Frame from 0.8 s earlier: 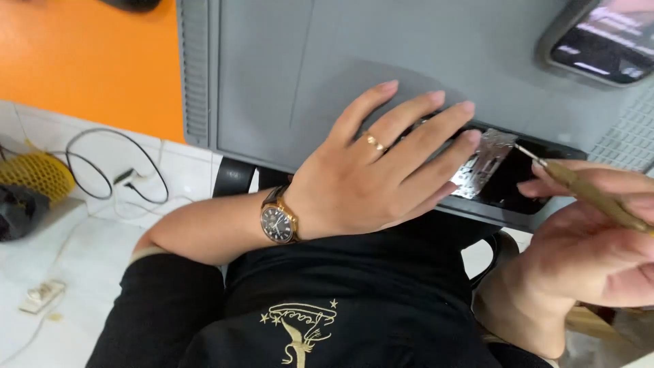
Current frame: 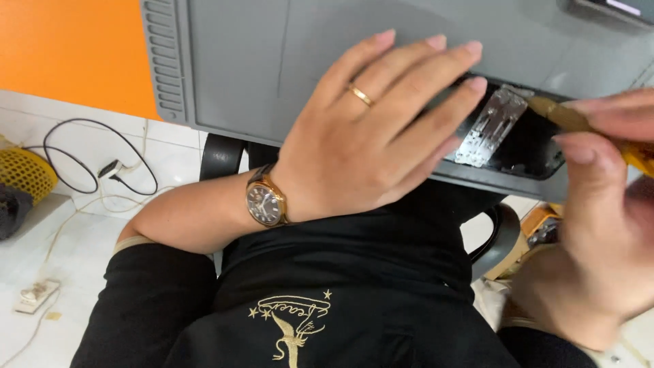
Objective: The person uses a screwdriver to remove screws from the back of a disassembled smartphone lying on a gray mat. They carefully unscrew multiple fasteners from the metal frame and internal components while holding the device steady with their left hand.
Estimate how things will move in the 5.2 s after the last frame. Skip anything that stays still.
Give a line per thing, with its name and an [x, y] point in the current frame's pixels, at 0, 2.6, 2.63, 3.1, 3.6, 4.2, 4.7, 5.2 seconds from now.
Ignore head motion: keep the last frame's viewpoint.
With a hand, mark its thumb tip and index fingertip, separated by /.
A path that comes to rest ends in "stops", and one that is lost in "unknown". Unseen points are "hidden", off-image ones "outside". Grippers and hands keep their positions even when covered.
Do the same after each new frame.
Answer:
disassembled black phone with silver hinge: [488, 127] hidden hidden outside [466, 55] [543, 120] [600, 122] [532, 118]
gold precision screwdriver: [598, 131] hidden hidden outside outside outside outside outside

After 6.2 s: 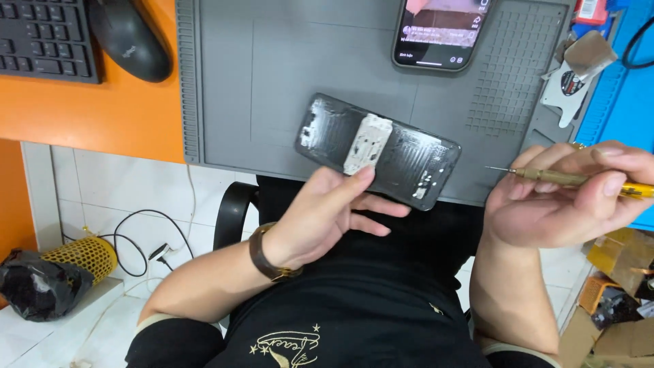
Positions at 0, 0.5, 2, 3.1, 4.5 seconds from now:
disassembled black phone with silver hinge: [374, 149] [392, 151] [377, 137] [383, 141] [379, 132]
gold precision screwdriver: [585, 182] [580, 179] [427, 136] [414, 124] [454, 145]
left hand: [371, 169]/[386, 194] [352, 241]/[398, 204] [361, 173]/[364, 116] [353, 172]/[391, 107] [373, 118]/[385, 76]
right hand: [610, 177]/[600, 162] [597, 173]/[592, 162] [413, 140]/[427, 110] [417, 139]/[431, 129] [437, 142]/[425, 126]

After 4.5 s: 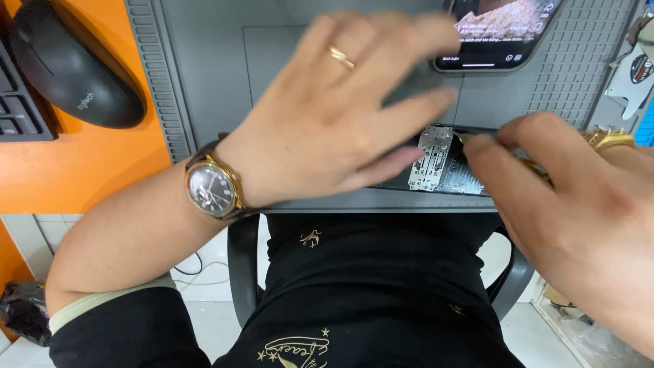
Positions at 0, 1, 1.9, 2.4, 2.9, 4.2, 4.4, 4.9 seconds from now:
gold precision screwdriver: [526, 164] [501, 173] [481, 144] [475, 146] [472, 145] [500, 171] [479, 147] [475, 148]
left hand: [416, 137]/[441, 92] [457, 108]/outside [448, 108]/[474, 14] [447, 117]/[475, 25] [448, 106]/outside [438, 94]/[453, 47] [440, 131]/[431, 109] [421, 141]/[428, 118]
right hand: [501, 159]/[482, 140] [513, 153]/[464, 139] [462, 155]/[546, 194] [465, 163]/[518, 163] [466, 156]/[521, 178] [501, 164]/[470, 146] [460, 158]/[545, 196] [459, 165]/[542, 202]

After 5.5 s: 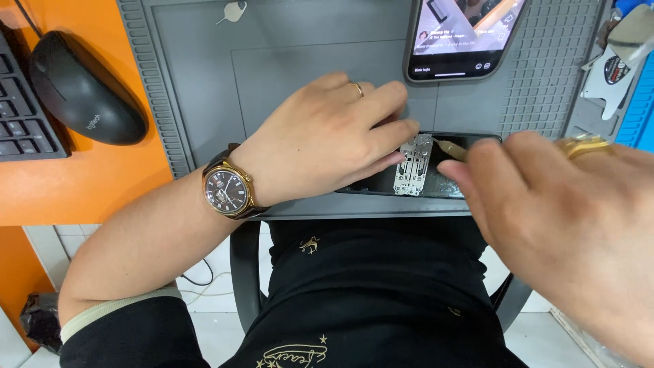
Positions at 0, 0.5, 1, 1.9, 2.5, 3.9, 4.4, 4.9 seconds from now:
gold precision screwdriver: [456, 152] [451, 151] [474, 158] [520, 172] [482, 177] [450, 146] [447, 146] [445, 151]
left hand: [400, 143]/[398, 125] [400, 140]/[398, 126] [398, 132]/[394, 125] [385, 187]/[414, 114] [386, 189]/[413, 116] [380, 193]/[413, 115] stops
right hand: [440, 172]/[502, 193] [444, 166]/[510, 204] unknown

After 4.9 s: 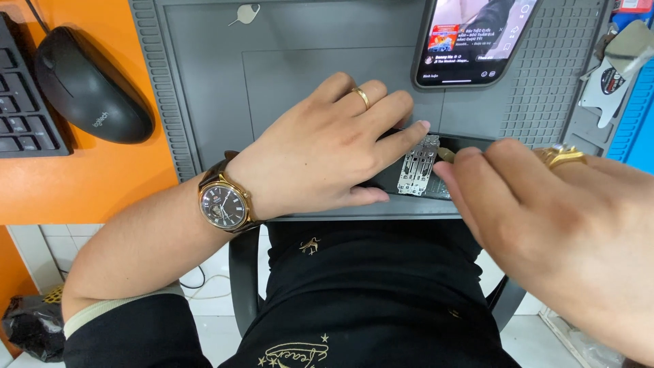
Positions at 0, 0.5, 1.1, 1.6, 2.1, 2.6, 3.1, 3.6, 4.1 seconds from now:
gold precision screwdriver: [448, 155] [483, 173] [492, 173] [446, 153] [468, 156] [450, 156] [452, 156] [449, 154] [539, 182]
left hand: [381, 199]/[416, 122] [392, 200]/[417, 121] [398, 174]/[410, 121] [398, 171]/[406, 127] [395, 170]/[408, 126] [397, 168]/[409, 126] [398, 167]/[410, 126] [396, 169]/[408, 125] [395, 176]/[404, 129]
right hand: [438, 172]/[490, 190] [482, 172]/[446, 156] [447, 171]/[489, 179] [443, 166]/[488, 175] [441, 167]/[517, 209] [443, 173]/[509, 206] [442, 168]/[512, 212] [455, 178]/[469, 159] [511, 184]/[525, 169]

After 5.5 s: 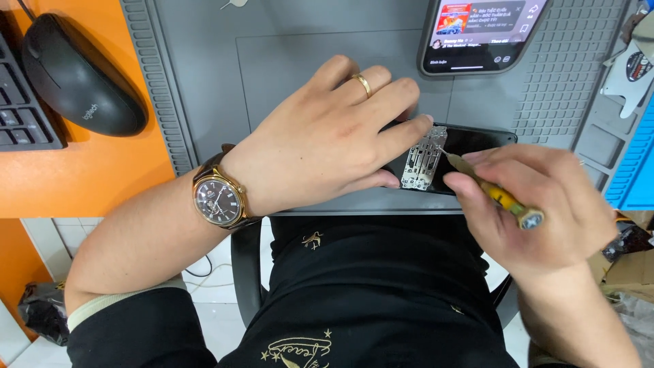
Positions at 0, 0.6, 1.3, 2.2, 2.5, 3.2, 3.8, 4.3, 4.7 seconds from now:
disassembled black phone with silver hinge: [423, 158] [421, 161] [419, 160] [427, 151] [429, 146] [429, 146] stops
gold precision screwdriver: [485, 186] [489, 165] [450, 158] [538, 188] [514, 191] [504, 196] [465, 185] [491, 192] [494, 205]
left hand: [390, 181]/[417, 118] [397, 174]/[410, 122] [390, 168]/[408, 124] [391, 181]/[422, 115] [393, 175]/[425, 107] [391, 175]/[422, 110] [390, 179]/[418, 116] [395, 178]/[416, 121] [406, 169]/[409, 133]
right hand: [450, 178]/[484, 173] [499, 175]/[456, 159] [445, 170]/[496, 194] [512, 180]/[532, 170] [498, 189]/[510, 173] [479, 184]/[500, 182] [441, 201]/[490, 187] [451, 209]/[448, 182] [451, 203]/[447, 185]

